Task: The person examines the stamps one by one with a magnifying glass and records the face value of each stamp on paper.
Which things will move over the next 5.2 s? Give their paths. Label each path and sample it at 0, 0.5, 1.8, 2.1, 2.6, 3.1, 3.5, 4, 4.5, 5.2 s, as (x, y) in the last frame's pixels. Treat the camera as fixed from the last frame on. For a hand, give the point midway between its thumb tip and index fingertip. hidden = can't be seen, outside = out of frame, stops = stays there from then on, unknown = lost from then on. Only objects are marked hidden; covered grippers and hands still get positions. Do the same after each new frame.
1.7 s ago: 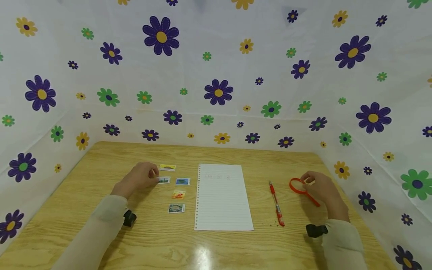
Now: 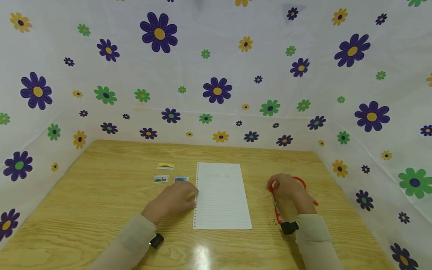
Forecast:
red pen: (275, 204) (274, 204) (264, 195) (265, 185) (265, 167) (252, 166) (241, 165) (231, 165) (224, 165) (221, 169)
right hand: (272, 188) (272, 190) (266, 187) (265, 183) (259, 176) (246, 175) (235, 174) (223, 175) (213, 176) (210, 178)

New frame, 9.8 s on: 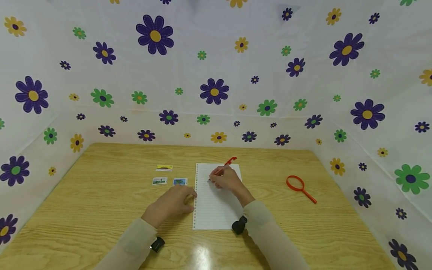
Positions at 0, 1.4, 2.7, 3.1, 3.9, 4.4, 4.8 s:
red pen: (223, 167) (241, 170) (254, 186) (263, 190) (263, 195) (266, 195) (267, 195)
right hand: (212, 176) (229, 174) (253, 175) (261, 177) (263, 182) stops

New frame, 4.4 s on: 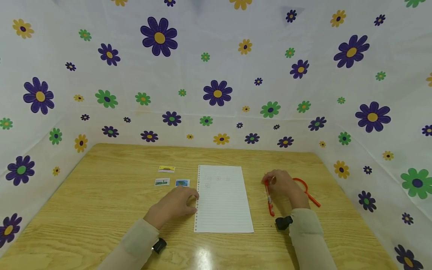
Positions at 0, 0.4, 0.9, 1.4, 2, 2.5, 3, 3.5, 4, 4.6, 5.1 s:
red magnifying glass: (302, 186) (302, 186) (302, 186) (302, 186) (302, 186) (302, 186) (302, 186) (300, 188) (300, 187) (297, 187) (282, 180)
left hand: (199, 203) (199, 203) (200, 203) (199, 204) (199, 200) (174, 174) (160, 164) (164, 166) stops
right hand: (265, 183) (265, 183) (266, 184) (266, 184) (266, 181) (283, 180) (298, 183) (300, 187) (303, 189) (301, 190) (287, 183)

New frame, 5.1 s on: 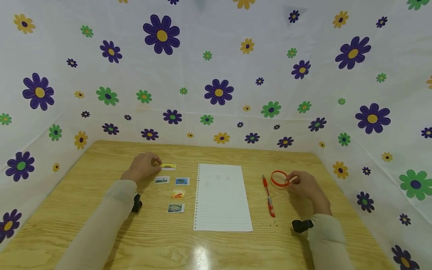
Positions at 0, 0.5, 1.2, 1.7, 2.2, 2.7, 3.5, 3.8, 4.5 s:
red magnifying glass: (282, 180) (263, 170) (235, 169) (217, 168) (204, 164) (192, 163) (178, 165) stops
right hand: (287, 183) (269, 173) (242, 170) (225, 169) (213, 165) (202, 164) (189, 166) stops

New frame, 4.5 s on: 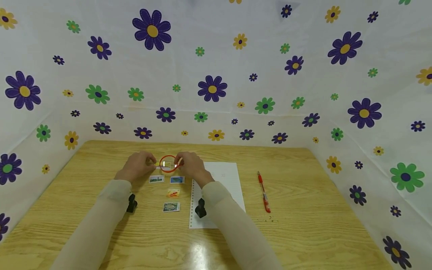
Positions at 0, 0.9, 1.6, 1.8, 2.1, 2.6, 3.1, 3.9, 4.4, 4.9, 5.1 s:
red magnifying glass: (169, 164) (193, 164) (247, 164) (254, 166) (266, 170) (281, 175) (286, 179) (287, 182) stops
right hand: (180, 165) (202, 165) (253, 167) (260, 169) (272, 173) (286, 178) (290, 182) (291, 185) (291, 186) (291, 180) (289, 178)

